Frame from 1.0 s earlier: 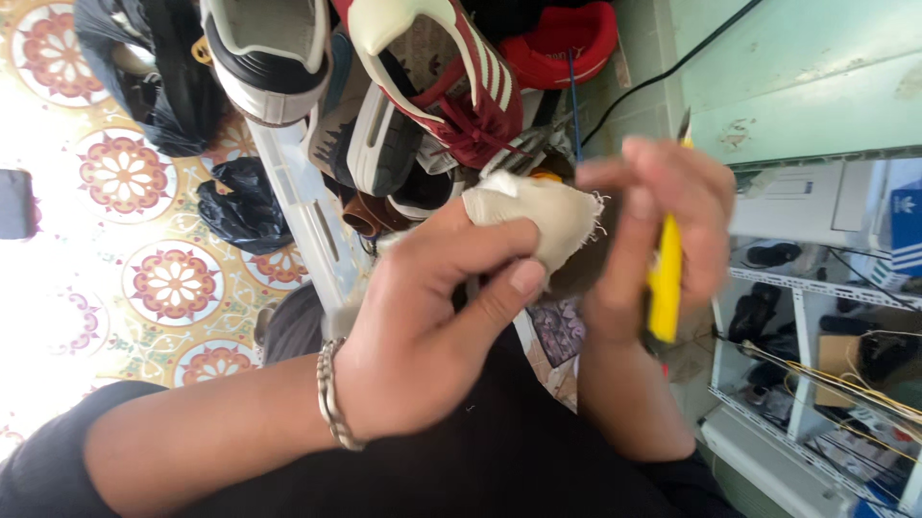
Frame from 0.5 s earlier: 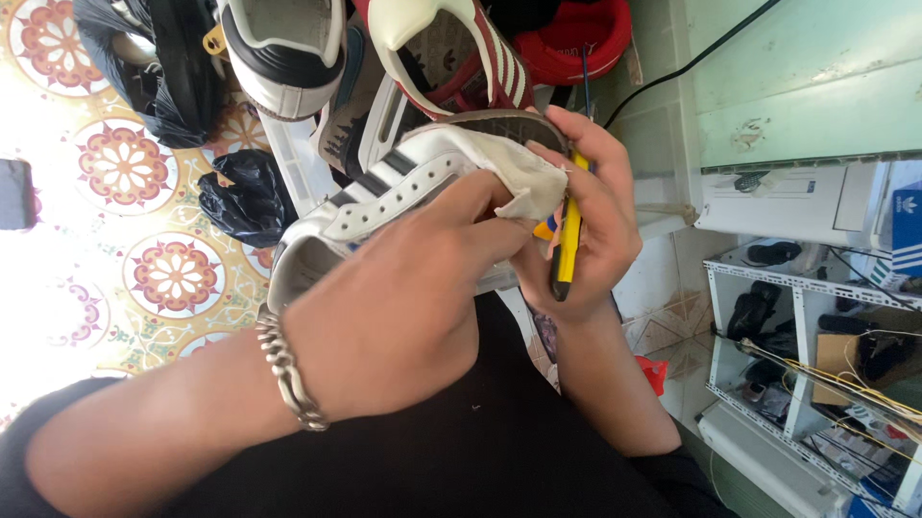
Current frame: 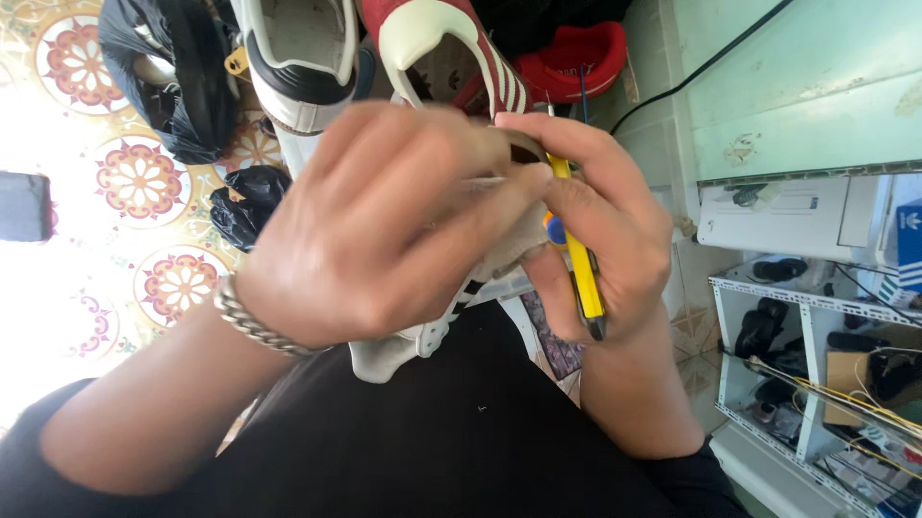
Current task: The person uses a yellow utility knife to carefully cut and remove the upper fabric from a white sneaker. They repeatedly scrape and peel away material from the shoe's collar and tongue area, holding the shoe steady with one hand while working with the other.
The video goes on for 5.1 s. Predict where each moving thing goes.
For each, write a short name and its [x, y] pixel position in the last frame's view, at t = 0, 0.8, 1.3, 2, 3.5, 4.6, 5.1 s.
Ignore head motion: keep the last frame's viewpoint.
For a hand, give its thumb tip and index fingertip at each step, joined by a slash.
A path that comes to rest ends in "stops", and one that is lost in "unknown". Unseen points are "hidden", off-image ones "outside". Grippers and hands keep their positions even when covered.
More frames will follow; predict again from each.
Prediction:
white sneaker with black stripes: [464, 281] [473, 259] [447, 287] [447, 233] [436, 237] [446, 176] [448, 249]
yellow utility knife: [575, 245] [558, 262] [574, 264] [574, 218] [594, 241] [542, 165] [595, 195]
left hand: [520, 185]/[533, 169] [448, 253]/[455, 254] [467, 208]/[392, 280] [478, 229]/[463, 205] [459, 227]/[455, 167] [432, 127]/[438, 156] [470, 182]/[478, 181]
right hand: [539, 234]/[507, 161] [490, 243]/[481, 220] [484, 258]/[503, 244] [518, 190]/[504, 204] [525, 205]/[523, 235] [493, 120]/[487, 141] [551, 148]/[534, 149]

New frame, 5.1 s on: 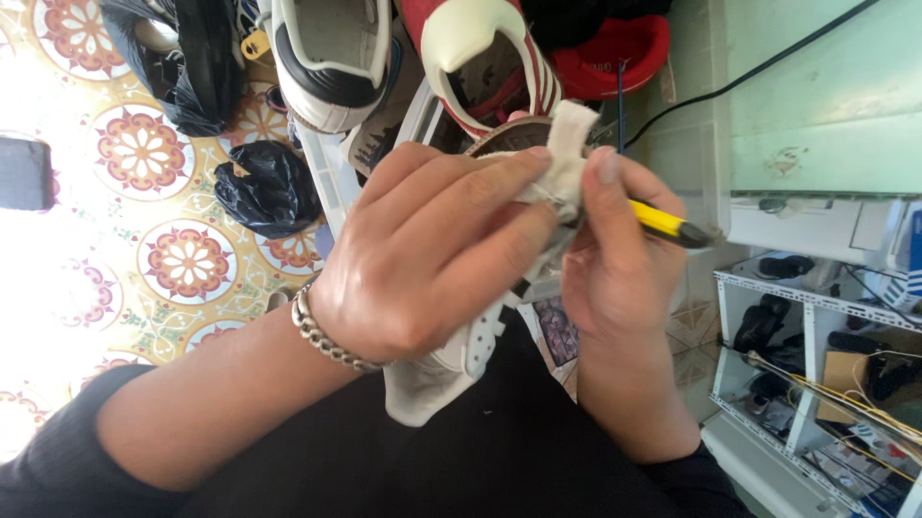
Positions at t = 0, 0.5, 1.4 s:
white sneaker with black stripes: [490, 273] [487, 301] [480, 326]
yellow utility knife: [645, 217] [688, 277] [704, 307]
left hand: [533, 221]/[535, 212] [504, 226]/[517, 235] [549, 263]/[430, 244]
right hand: [601, 165]/[581, 163] [708, 257]/[697, 200] [685, 299]/[679, 266]

